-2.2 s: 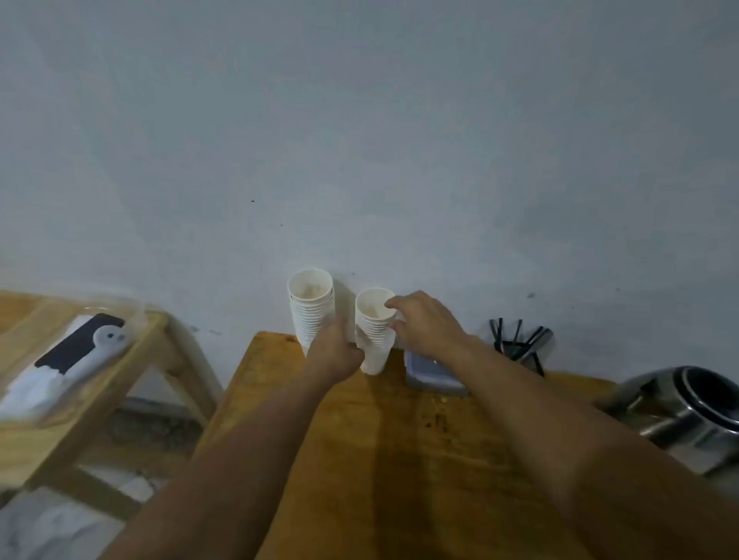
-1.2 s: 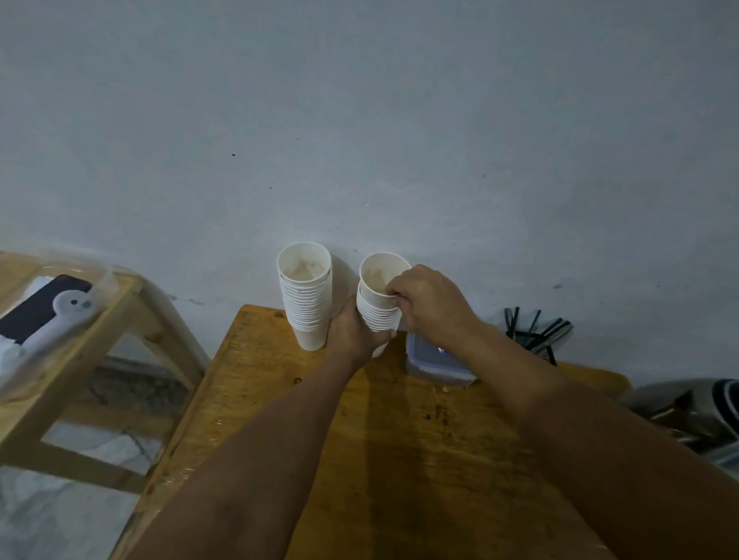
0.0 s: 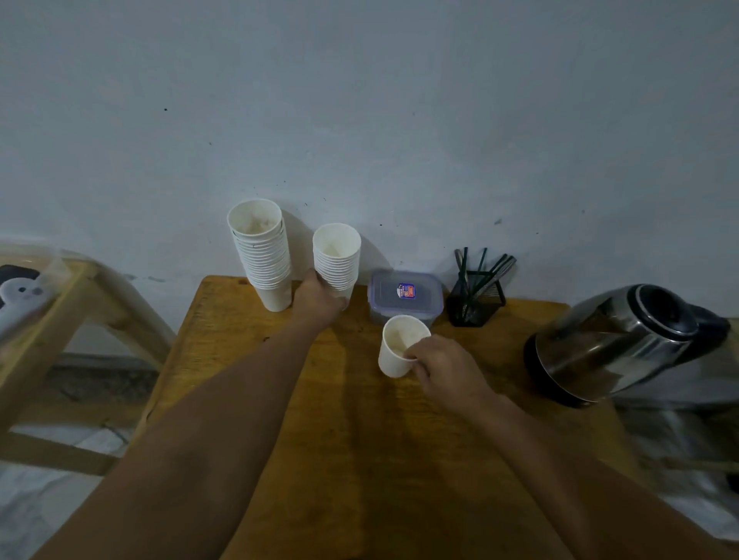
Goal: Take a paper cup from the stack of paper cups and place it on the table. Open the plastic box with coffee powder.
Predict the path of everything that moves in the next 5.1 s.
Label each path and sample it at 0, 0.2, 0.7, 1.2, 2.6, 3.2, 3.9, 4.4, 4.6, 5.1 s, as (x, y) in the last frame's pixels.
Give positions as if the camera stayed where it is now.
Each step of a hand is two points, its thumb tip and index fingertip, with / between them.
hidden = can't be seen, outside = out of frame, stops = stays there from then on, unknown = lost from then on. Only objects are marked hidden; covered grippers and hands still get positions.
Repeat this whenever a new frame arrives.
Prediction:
white paper cup: (401, 345) (402, 360) (400, 373) (420, 376) (445, 378) stops
clear plastic lid with sticker: (405, 292) (405, 292) (405, 292) (405, 292) (406, 310) (405, 316) stops
plastic box of coffee powder: (405, 305) (405, 305) (405, 305) (405, 305) (406, 320) (405, 326) stops
left hand: (348, 300)/(324, 273) (348, 302)/(325, 274) (355, 320)/(340, 304) (365, 321)/(347, 309) (380, 303)/(365, 307) (379, 307)/(370, 304) (388, 323)/(378, 330) (383, 322)/(394, 331) (381, 320)/(393, 326) (384, 321)/(366, 332)
right hand: (416, 366)/(409, 359) (417, 382)/(409, 376) (414, 400)/(406, 394) (430, 412)/(424, 401) (448, 311)/(444, 323) (434, 326)/(437, 328) (411, 303)/(419, 298) (403, 281)/(409, 306) (399, 284)/(408, 307) (408, 290)/(420, 296)

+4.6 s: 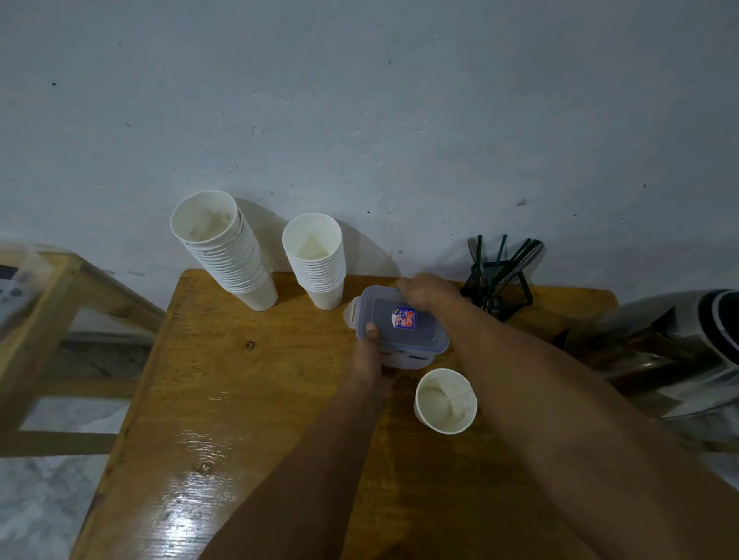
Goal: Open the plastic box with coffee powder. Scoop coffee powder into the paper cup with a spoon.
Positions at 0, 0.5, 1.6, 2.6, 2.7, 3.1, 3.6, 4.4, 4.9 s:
clear plastic lid with sticker: (403, 320) (403, 320) (304, 370) (282, 394) stops
metal spoon: hidden hidden hidden hidden hidden hidden hidden (512, 273) (530, 241)
left hand: (375, 324)/(390, 328) (378, 325)/(360, 334) (251, 373)/(254, 383) (354, 341)/(355, 342) (364, 335)/(364, 336) (373, 345)/(369, 344) (372, 340)/(368, 342) (374, 342)/(361, 346) (374, 342)/(365, 349)
right hand: (398, 277)/(410, 301) (408, 286)/(424, 290) (355, 354)/(355, 361) (456, 321)/(445, 322) (479, 308)/(470, 308) (499, 268)/(489, 262) (487, 267)/(480, 268) (526, 252)/(527, 261) (559, 201)/(559, 203)

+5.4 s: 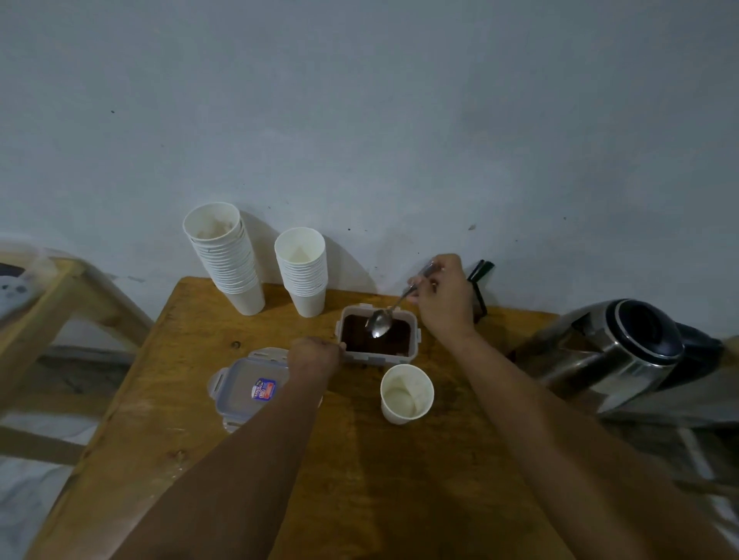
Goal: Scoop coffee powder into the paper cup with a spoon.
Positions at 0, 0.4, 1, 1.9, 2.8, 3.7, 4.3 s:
metal spoon: (400, 301) (382, 320) (401, 318) (417, 324) (421, 393) (453, 320) (420, 336)
left hand: (343, 342)/(336, 354) (341, 343)/(336, 352) (343, 343)/(334, 349) (341, 345)/(333, 355) (428, 433)/(406, 376) (346, 372)/(347, 362) (342, 346)/(345, 351)
right hand: (421, 274)/(428, 264) (396, 303)/(400, 298) (426, 301)/(434, 289) (441, 312)/(449, 301) (434, 378)/(431, 375) (479, 307)/(487, 302) (439, 325)/(432, 322)

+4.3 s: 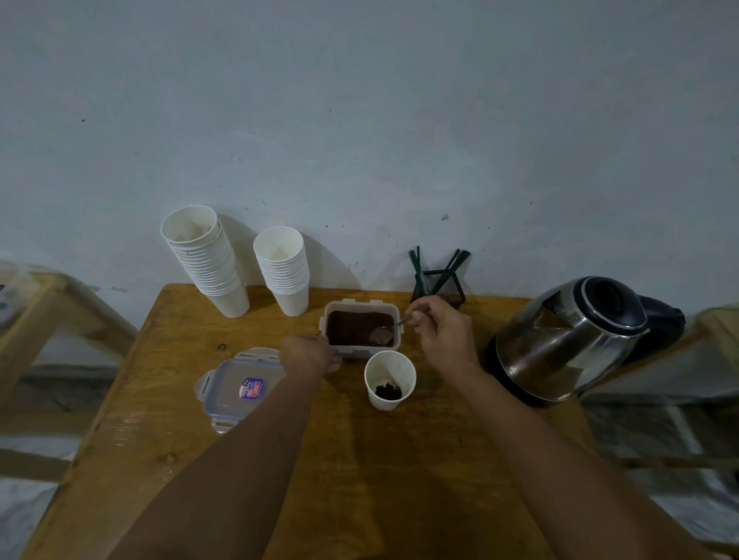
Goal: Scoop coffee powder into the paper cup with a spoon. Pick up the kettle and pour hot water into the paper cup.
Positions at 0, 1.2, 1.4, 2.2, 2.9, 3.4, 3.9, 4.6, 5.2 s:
white paper cup: (389, 380) (414, 376) (409, 379) (425, 386) stops
steel electric kettle: (573, 339) (573, 339) (573, 339) (565, 341) (538, 347) (523, 353) (524, 351) (534, 348) (550, 338)
left hand: (326, 341)/(329, 345) (423, 416)/(400, 369) (426, 416)/(402, 368) (448, 420)/(409, 373) (439, 415)/(408, 376) (438, 416)/(407, 377) (438, 416)/(407, 378) (437, 415)/(405, 376) (445, 419)/(408, 373)
right hand: (418, 312)/(410, 311) (534, 376)/(530, 377) (609, 379)/(614, 377) (627, 292)/(616, 300) (550, 300)/(554, 294) (515, 315)/(528, 304) (517, 311)/(530, 303) (535, 296)/(540, 293) (577, 278)/(578, 279)

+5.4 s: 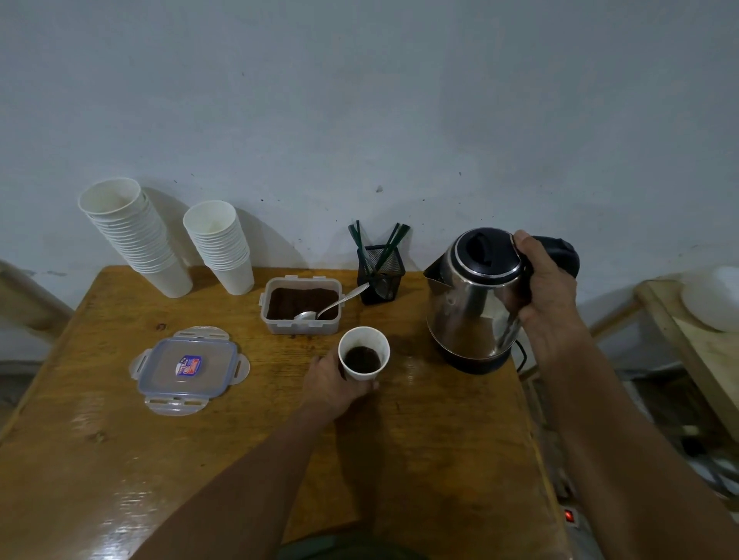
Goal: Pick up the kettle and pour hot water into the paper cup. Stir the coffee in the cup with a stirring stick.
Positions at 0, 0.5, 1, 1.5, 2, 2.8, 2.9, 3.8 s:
steel electric kettle: (479, 299) (495, 302) (501, 306) (512, 298) stops
dark green stirring stick: hidden hidden hidden hidden hidden (366, 241) (374, 232) (376, 341)
left hand: (382, 385)/(350, 347) (383, 386)/(352, 348) (383, 388)/(354, 344) (378, 389)/(349, 340) (378, 371)/(355, 321) stops
right hand: (506, 237)/(513, 243) (535, 247)/(534, 255) (567, 254)/(548, 273) (499, 348)/(486, 356) (380, 253)/(373, 252) (363, 225)/(364, 231) (370, 215)/(371, 220) (376, 326)/(372, 325)

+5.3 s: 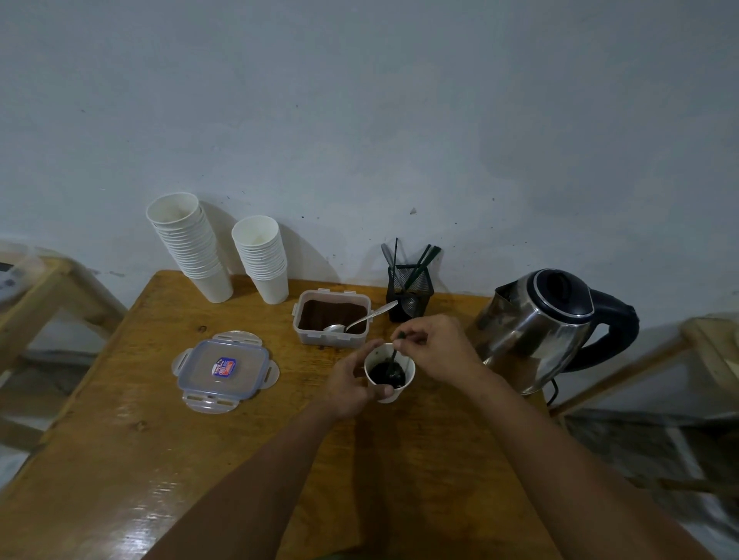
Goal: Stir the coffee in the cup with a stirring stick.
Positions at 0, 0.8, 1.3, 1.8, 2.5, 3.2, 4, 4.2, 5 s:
right hand: (398, 340)/(392, 335) (398, 338)/(391, 335) (400, 326)/(395, 321) (406, 326)/(400, 324) (399, 335)/(393, 334) (400, 329)/(394, 324) (404, 326)/(399, 323) stops

